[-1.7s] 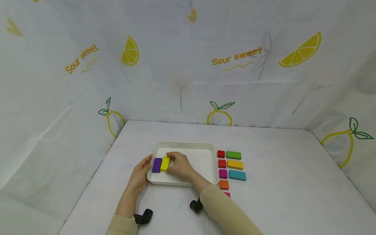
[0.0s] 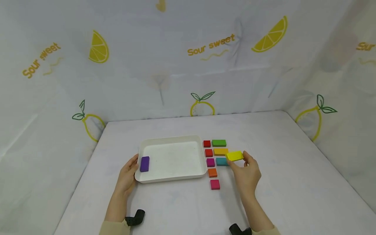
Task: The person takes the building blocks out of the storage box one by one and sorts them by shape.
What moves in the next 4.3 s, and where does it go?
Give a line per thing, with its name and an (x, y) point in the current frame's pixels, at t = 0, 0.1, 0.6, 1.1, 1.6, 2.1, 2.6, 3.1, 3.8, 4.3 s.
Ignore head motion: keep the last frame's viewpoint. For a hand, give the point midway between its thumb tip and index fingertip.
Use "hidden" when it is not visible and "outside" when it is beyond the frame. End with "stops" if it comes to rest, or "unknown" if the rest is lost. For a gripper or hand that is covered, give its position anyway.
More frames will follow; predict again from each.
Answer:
yellow rectangular block: (234, 156) (235, 160) (229, 170) stops
right hand: (241, 157) (241, 161) (236, 171) (233, 173) (232, 173) (233, 173) (234, 171) (200, 160) (156, 160) (152, 161)

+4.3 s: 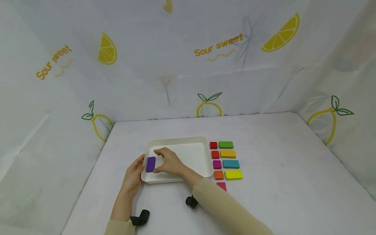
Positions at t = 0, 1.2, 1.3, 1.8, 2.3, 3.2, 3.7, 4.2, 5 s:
purple rectangular block: (151, 164) (151, 164) (151, 164) (155, 157) (182, 143) (237, 151) (244, 170) (240, 179) (239, 186)
right hand: (157, 162) (156, 163) (156, 163) (159, 156) (187, 143) (244, 152) (250, 171) (247, 180) (246, 187)

